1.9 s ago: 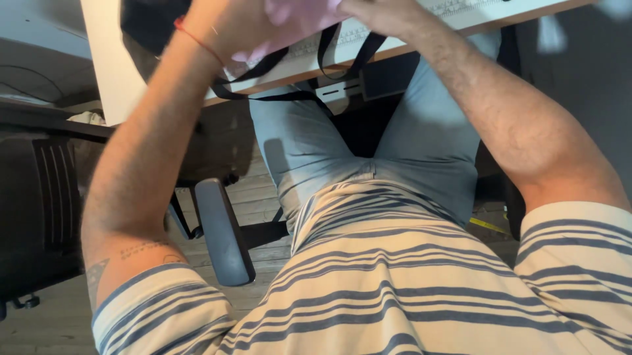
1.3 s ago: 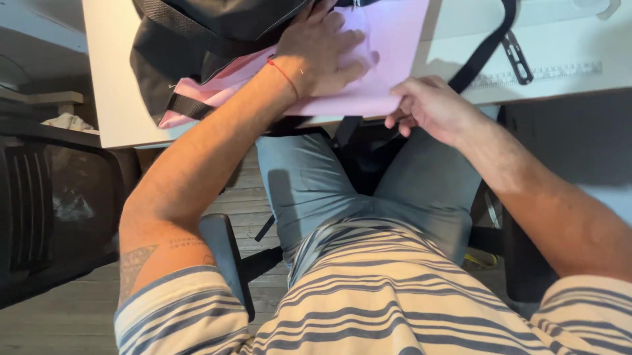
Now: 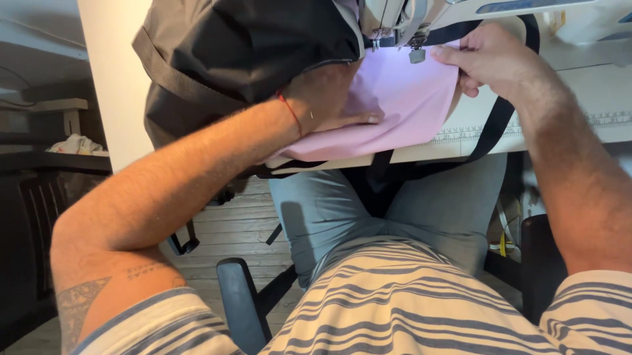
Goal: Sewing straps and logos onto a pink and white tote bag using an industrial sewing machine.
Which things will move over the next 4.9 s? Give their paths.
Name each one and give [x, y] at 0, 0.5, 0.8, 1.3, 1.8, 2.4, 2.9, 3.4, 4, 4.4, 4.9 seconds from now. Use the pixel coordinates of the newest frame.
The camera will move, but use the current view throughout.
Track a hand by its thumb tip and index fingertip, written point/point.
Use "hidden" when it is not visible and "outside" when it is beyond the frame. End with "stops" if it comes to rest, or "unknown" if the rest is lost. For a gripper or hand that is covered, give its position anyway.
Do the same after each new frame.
pink, white and black tote bag with straps: [306, 64] [309, 60] [313, 61] [302, 69] [300, 72] [305, 69] [300, 74] stops
left hand: [374, 128]/[361, 61] [369, 132]/[359, 49] [360, 141]/[352, 62] [373, 139]/[341, 64] [370, 112]/[347, 34] [368, 112]/[348, 34] [369, 115]/[348, 36] [370, 118]/[349, 37] [369, 114]/[350, 32] [371, 117]/[351, 33] [370, 121]/[352, 40]
right hand: [432, 53]/[435, 67] [439, 48]/[445, 67] [437, 61]/[466, 58] [392, 72]/[420, 27] [397, 80]/[426, 24] [566, 90]/[586, 61] [561, 81]/[576, 51] [562, 78]/[579, 49] [560, 94]/[585, 72] [569, 84]/[582, 61] [567, 89]/[598, 51]

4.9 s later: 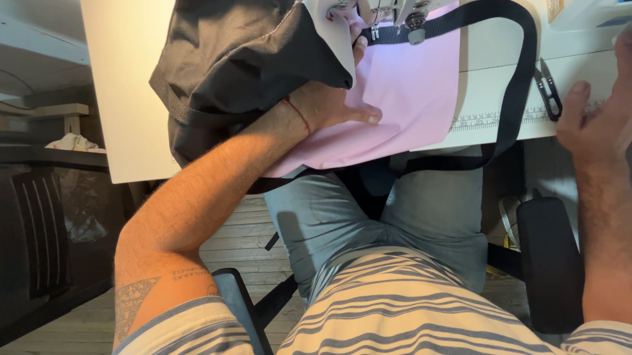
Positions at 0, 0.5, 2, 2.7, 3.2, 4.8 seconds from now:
pink, white and black tote bag with straps: [306, 77] [304, 73] [311, 75] [309, 73] [309, 80] [331, 46]
left hand: [378, 121]/[359, 38] [378, 115]/[359, 31] [377, 121]/[362, 39] [377, 125]/[361, 40] [370, 136]/[361, 51] [220, 5]/outside
right hand: [582, 85]/[617, 45] [585, 83]/[596, 54] [593, 80]/[602, 54] [580, 82]/[619, 35] [481, 78]/[474, 64] outside

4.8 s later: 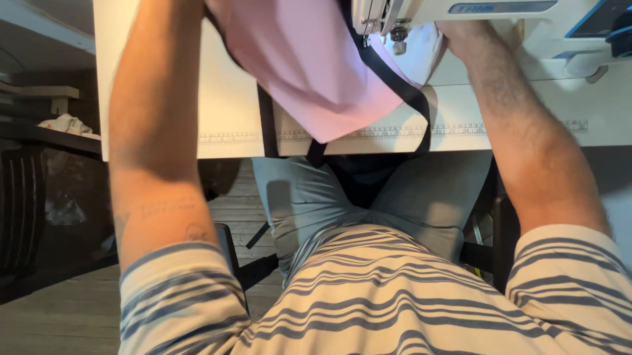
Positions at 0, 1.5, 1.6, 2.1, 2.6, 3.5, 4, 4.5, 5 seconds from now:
pink, white and black tote bag with straps: [331, 59] [312, 60] [309, 64] [311, 59] [302, 56] [298, 53] [298, 52] [304, 47] [304, 45]
left hand: [229, 12]/outside [314, 142]/[309, 102] [334, 160]/[332, 109] [341, 105]/[320, 90] [357, 105]/[341, 36] [350, 124]/[348, 47] [347, 87]/[342, 43] [352, 97]/[353, 33] [350, 107]/[351, 38]
right hand: outside/[422, 0] [437, 21]/[421, 29] [431, 32]/[419, 38] [426, 48]/[433, 44] [436, 49]/[434, 46] [363, 120]/[364, 70] [353, 135]/[357, 79] stops

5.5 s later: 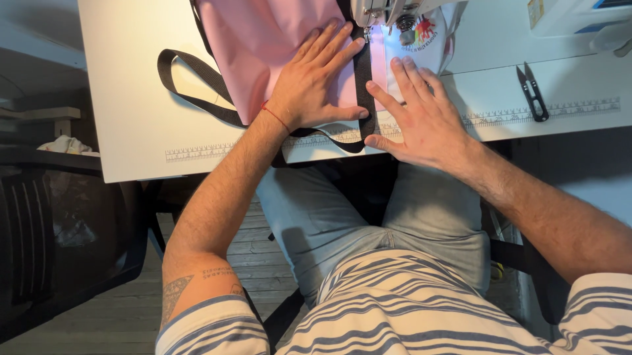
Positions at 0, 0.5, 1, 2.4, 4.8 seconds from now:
left hand: [365, 114]/[360, 40] [363, 111]/[358, 34] [365, 113]/[360, 35] [365, 104]/[357, 23] unknown
right hand: [368, 142]/[370, 84] [367, 138]/[369, 79] [554, 75]/[586, 43] [368, 149]/[371, 90] [387, 106]/[392, 49]

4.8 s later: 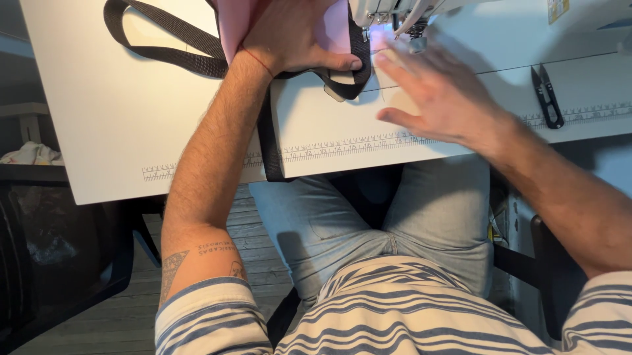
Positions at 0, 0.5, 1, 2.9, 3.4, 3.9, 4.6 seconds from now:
pink, white and black tote bag with straps: hidden [292, 24] [294, 30] [277, 15] [286, 22] [278, 23] [268, 33]
right hand: [385, 115]/[389, 55] [577, 99]/[606, 60] [561, 104]/[595, 64] unknown

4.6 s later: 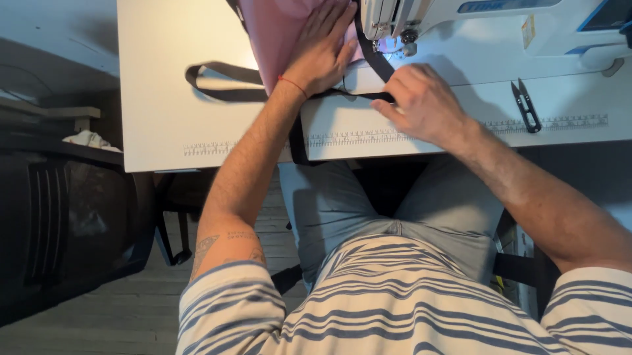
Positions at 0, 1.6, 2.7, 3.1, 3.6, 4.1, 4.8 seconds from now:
pink, white and black tote bag with straps: [296, 41] [252, 78] [258, 117] [258, 115] stops
left hand: [351, 41]/[350, 4] [164, 18]/[173, 10] [365, 113]/[362, 74] [366, 113]/[365, 74] [364, 110]/[363, 79] [363, 108]/[361, 76] [365, 103]/[363, 70]
right hand: [375, 110]/[386, 93] [429, 89]/[417, 69] [385, 116]/[382, 81] [384, 115]/[381, 81] [550, 108]/[556, 85] [553, 118]/[573, 92] [553, 124]/[573, 96]

